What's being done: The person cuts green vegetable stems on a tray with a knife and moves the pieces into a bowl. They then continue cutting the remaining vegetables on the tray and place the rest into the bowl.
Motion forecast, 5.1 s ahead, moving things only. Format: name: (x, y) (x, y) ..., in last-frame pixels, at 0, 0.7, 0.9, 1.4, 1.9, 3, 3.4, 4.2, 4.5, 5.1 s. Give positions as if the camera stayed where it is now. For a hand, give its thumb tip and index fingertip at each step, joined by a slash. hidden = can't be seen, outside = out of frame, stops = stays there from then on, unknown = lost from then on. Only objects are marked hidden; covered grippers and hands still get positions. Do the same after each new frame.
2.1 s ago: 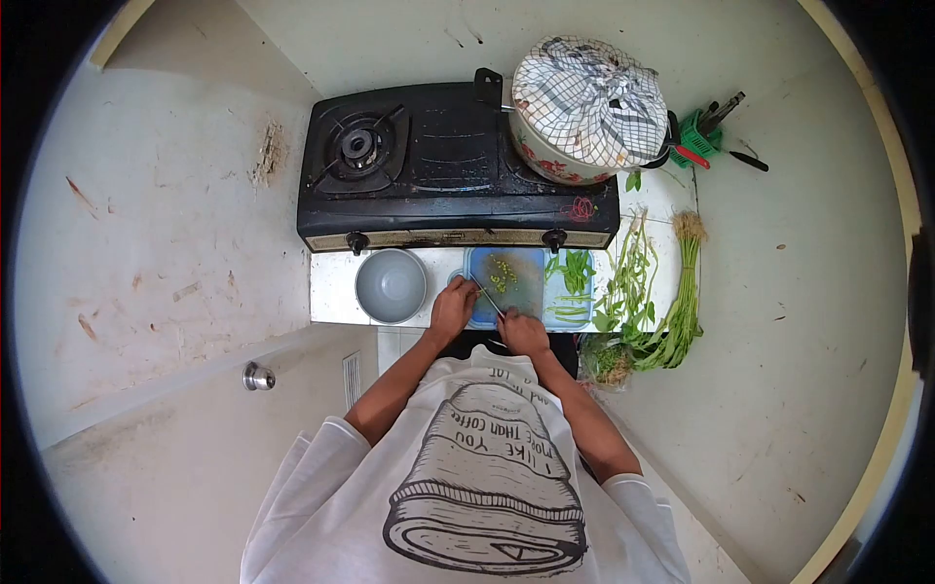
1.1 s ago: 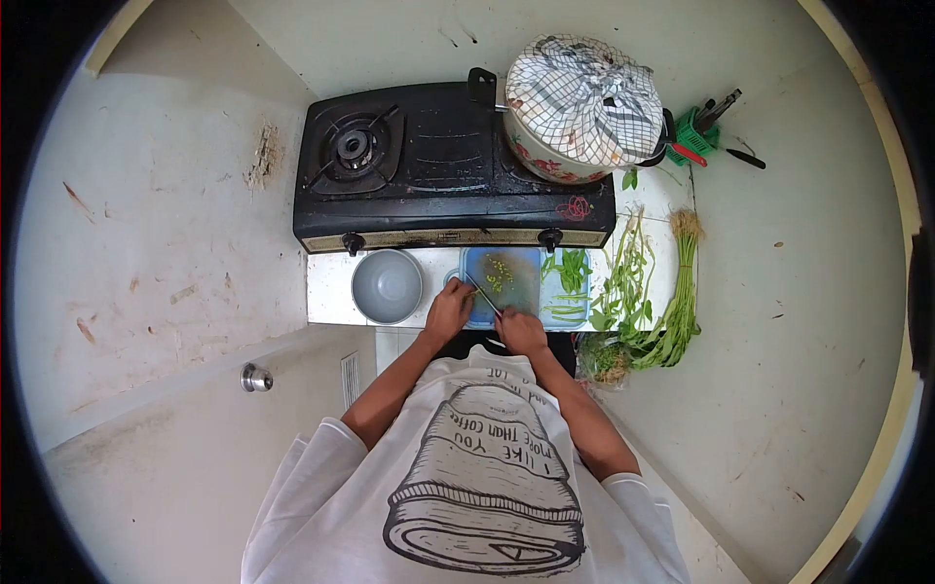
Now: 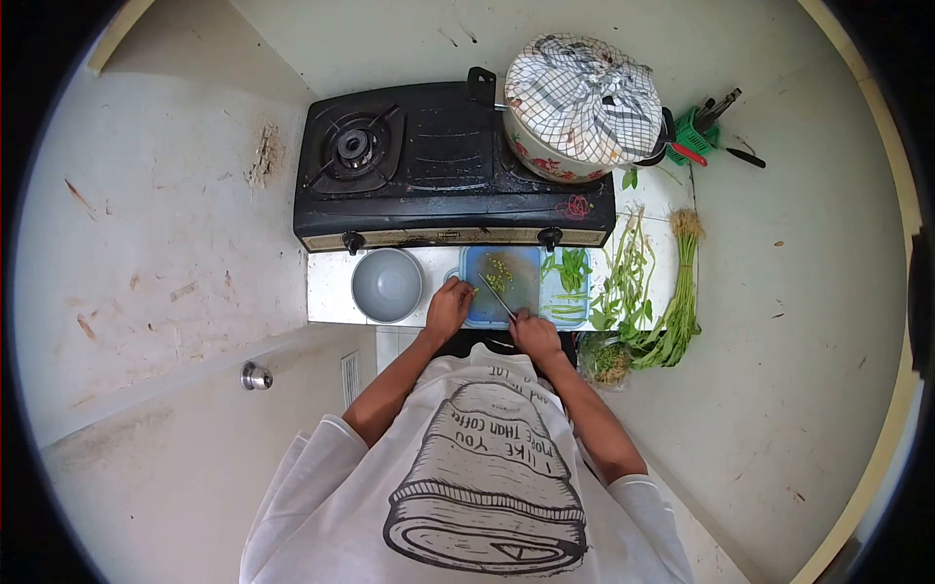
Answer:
right hand: (509, 322)/(524, 321) (492, 319)/(507, 318) (508, 320)/(524, 321) (499, 323)/(514, 324) (503, 319)/(517, 321) (503, 322)/(519, 322) (488, 318)/(504, 317) (492, 322)/(507, 324) stops

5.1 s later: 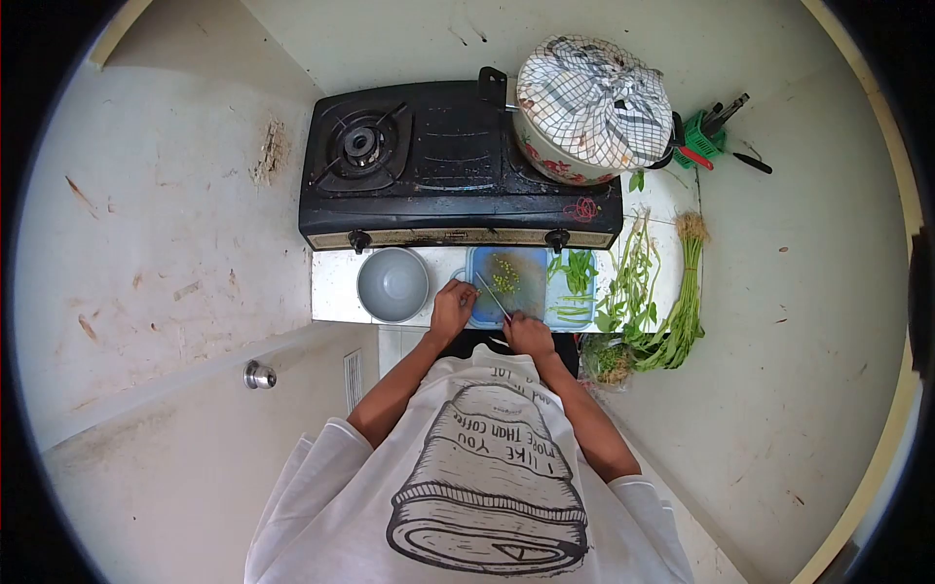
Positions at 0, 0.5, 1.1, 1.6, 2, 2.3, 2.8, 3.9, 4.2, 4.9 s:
small kitchen knife: (498, 302) (489, 304) (493, 305) (492, 309) (511, 290) (512, 290) (527, 298) (520, 279) (525, 286) (599, 356)
left hand: (476, 294)/(474, 291) (473, 297)/(475, 293) (472, 299)/(473, 294) (462, 299)/(465, 295) (471, 297)/(472, 286) (491, 305)/(503, 279) (491, 293)/(499, 262) (480, 296)/(486, 271) (493, 296)/(497, 268) (556, 300)/(570, 283)
right hand: (503, 322)/(518, 323) (492, 320)/(505, 322) (499, 327)/(514, 326) (499, 328)/(513, 328) (515, 308)/(529, 309) (518, 313)/(533, 309) (539, 318)/(551, 319) (532, 289)/(544, 279) (535, 300)/(547, 292) (594, 374)/(586, 378)

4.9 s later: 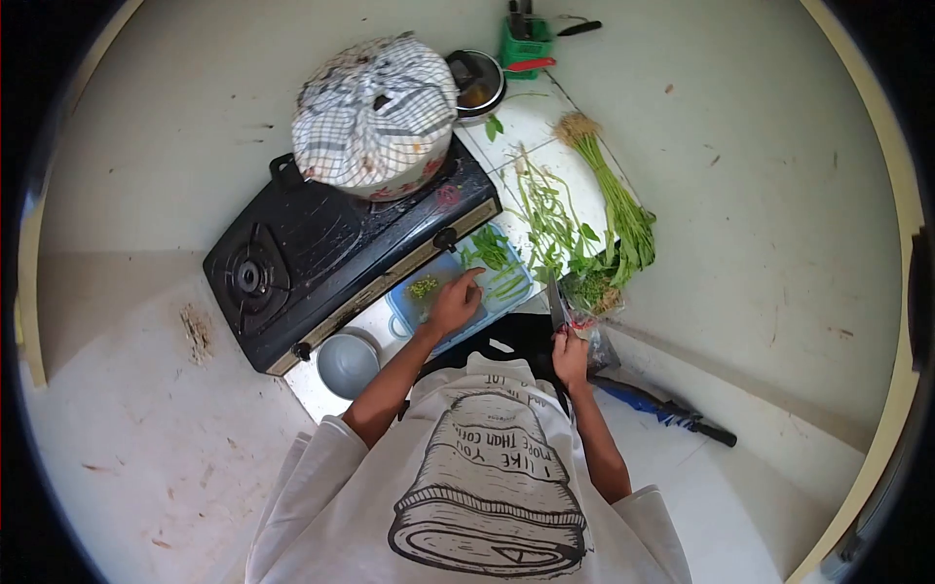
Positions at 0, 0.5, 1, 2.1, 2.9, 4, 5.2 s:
small kitchen knife: (557, 311) (568, 317) (553, 311) (452, 305) (449, 313) (445, 313) (447, 321)
green vegetable stem: (503, 282) (508, 280) (488, 293) (415, 315) stops
left hand: (479, 292)/(482, 268) (493, 297)/(496, 281) (486, 304)/(486, 296) (413, 332)/(406, 319) (419, 321)/(420, 313) stops
right hand: (560, 331)/(558, 337) (574, 341)/(565, 350) (564, 331)/(556, 339) (473, 315)/(486, 317) (466, 325)/(479, 321) (457, 326)/(473, 317) (459, 335)/(475, 327)

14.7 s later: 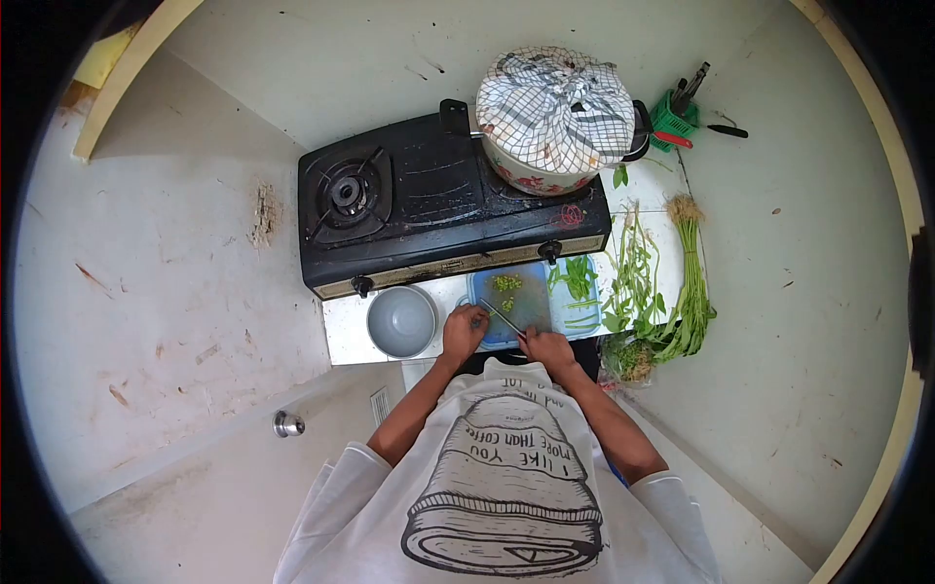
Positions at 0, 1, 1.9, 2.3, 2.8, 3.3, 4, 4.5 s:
right hand: (519, 341)/(534, 339) (507, 339)/(523, 338) (511, 338)/(527, 339) (512, 336)/(528, 335) (512, 337)/(528, 337) (508, 341)/(524, 341) (506, 343)/(522, 342) (501, 333)/(517, 333)

